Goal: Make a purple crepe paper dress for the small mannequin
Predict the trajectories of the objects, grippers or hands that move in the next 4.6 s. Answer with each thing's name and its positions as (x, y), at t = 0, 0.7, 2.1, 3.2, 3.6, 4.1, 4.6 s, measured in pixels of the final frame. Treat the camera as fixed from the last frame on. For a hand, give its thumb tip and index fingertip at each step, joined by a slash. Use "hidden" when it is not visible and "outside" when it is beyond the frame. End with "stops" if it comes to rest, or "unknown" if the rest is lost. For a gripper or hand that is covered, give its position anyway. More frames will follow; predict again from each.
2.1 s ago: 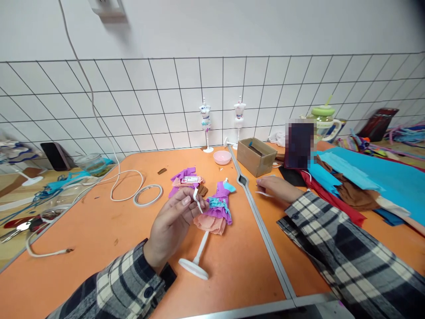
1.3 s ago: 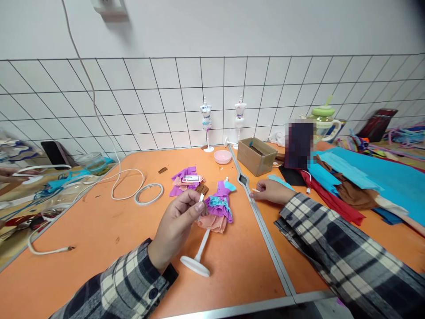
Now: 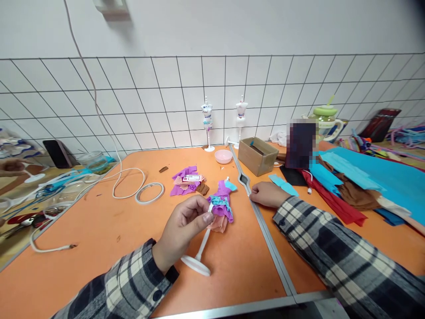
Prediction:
short white tape strip: hidden (220, 226) (223, 215) (249, 192) (251, 192) (255, 190) (235, 202)
short white tape strip: (211, 208) (217, 216) (218, 221) hidden hidden hidden hidden
left hand: (213, 213)/(208, 218) (226, 227)/(217, 226) (215, 218)/(207, 215) (206, 207)/(208, 200) (205, 207)/(208, 200) (205, 207)/(208, 201) (215, 217)/(222, 194)
right hand: (251, 197)/(257, 199) (237, 191)/(232, 199) (226, 222)/(221, 206) (249, 191)/(252, 192) (252, 182)/(256, 178) (263, 196)/(266, 200) (246, 201)/(246, 204)

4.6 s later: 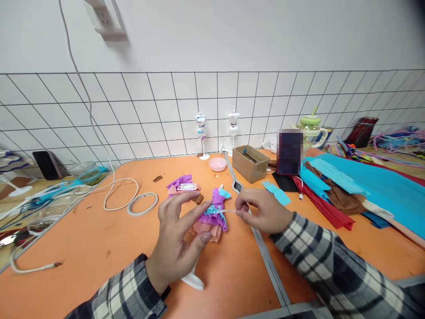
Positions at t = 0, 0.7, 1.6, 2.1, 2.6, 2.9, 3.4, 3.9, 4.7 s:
short white tape strip: (228, 211) (214, 225) (213, 198) (232, 201) (246, 200) (246, 201) (245, 201) (248, 199) (248, 198)
left hand: (208, 227)/(214, 204) (208, 223)/(215, 224) (208, 229)/(214, 200) (217, 235)/(221, 201) (208, 221)/(210, 198) (207, 221)/(211, 201) (207, 221)/(211, 202) (209, 223)/(214, 202) (196, 207)/(198, 217)
right hand: (239, 210)/(239, 212) (220, 223)/(217, 222) (224, 225)/(239, 178) (235, 202)/(235, 179) (251, 208)/(244, 195) (251, 208)/(244, 192) (247, 200)/(245, 188) (245, 212)/(246, 190) (212, 215)/(194, 203)

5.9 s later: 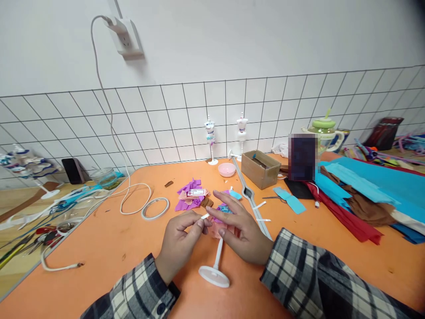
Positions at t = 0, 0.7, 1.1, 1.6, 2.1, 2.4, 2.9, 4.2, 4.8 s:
small mannequin in purple crepe paper dress: (220, 220) (220, 220) (224, 222) (224, 221) (224, 228) (225, 232) (224, 230) (230, 226) (226, 222)
short white tape strip: (205, 216) (213, 226) hidden hidden hidden hidden hidden hidden hidden
left hand: (202, 220)/(208, 231) (212, 229)/(214, 236) (220, 243)/(203, 248) (222, 249)/(209, 259) unknown
right hand: (221, 230)/(205, 211) (216, 224)/(223, 188) (276, 165)/(276, 150) (274, 170)/(270, 157) (276, 168)/(273, 156) (278, 173)/(269, 156) (280, 177)/(276, 152) (260, 244)/(247, 242) (252, 229)/(239, 225)

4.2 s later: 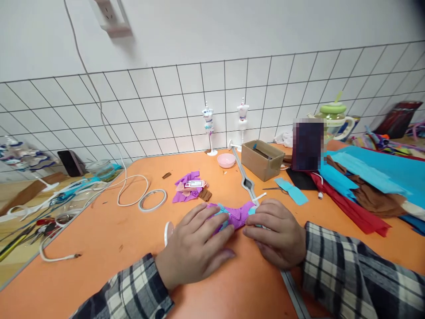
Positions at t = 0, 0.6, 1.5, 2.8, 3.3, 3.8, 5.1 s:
small mannequin in purple crepe paper dress: (227, 219) (223, 214) (224, 214) (222, 210) stops
left hand: (231, 253)/(234, 233) (230, 228)/(222, 214) (223, 216)/(221, 211) (215, 221)/(226, 216) (219, 220)/(226, 215) (218, 219)/(225, 213) (223, 219)/(227, 213)
right hand: (259, 237)/(245, 236) (251, 221)/(237, 217) (246, 223)/(232, 214) (246, 222)/(229, 216) (243, 214)/(231, 210) (243, 220)/(228, 210) (240, 205)/(234, 201)

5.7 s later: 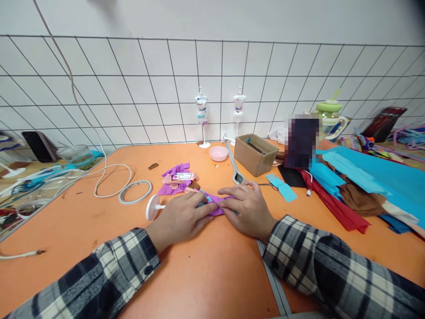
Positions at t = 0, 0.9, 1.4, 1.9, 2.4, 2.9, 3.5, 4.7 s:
small mannequin in purple crepe paper dress: (212, 204) (210, 206) (208, 205) (201, 205) (200, 206) (206, 167) (223, 186) (211, 175)
left hand: (212, 215)/(217, 207) (210, 216)/(212, 206) (208, 215)/(210, 206) (187, 203)/(182, 171) (167, 222)/(171, 225) (203, 199)/(203, 200) (208, 206)/(206, 215) (206, 204)/(204, 198)
right hand: (223, 205)/(220, 208) (225, 211)/(218, 209) (229, 214)/(214, 208) (235, 223)/(228, 184) (244, 188)/(238, 172) (253, 175)/(248, 163) (243, 178)/(231, 171) (239, 178)/(231, 171)

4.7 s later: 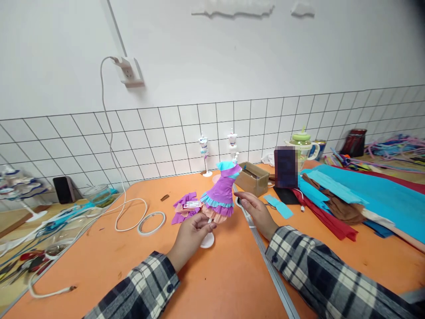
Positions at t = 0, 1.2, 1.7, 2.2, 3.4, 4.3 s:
small mannequin in purple crepe paper dress: (218, 199) (222, 197) (202, 193) (214, 180) (212, 185) (209, 181)
left hand: (217, 225)/(214, 221) (218, 223)/(216, 222) (211, 212)/(207, 215) (208, 199)/(208, 199) (200, 197)/(200, 198) (198, 197)/(197, 195)
right hand: (241, 200)/(234, 195) (244, 197)/(234, 190) (214, 224)/(211, 216) (215, 208)/(215, 210) (215, 210)/(216, 210) (213, 206)/(216, 206)

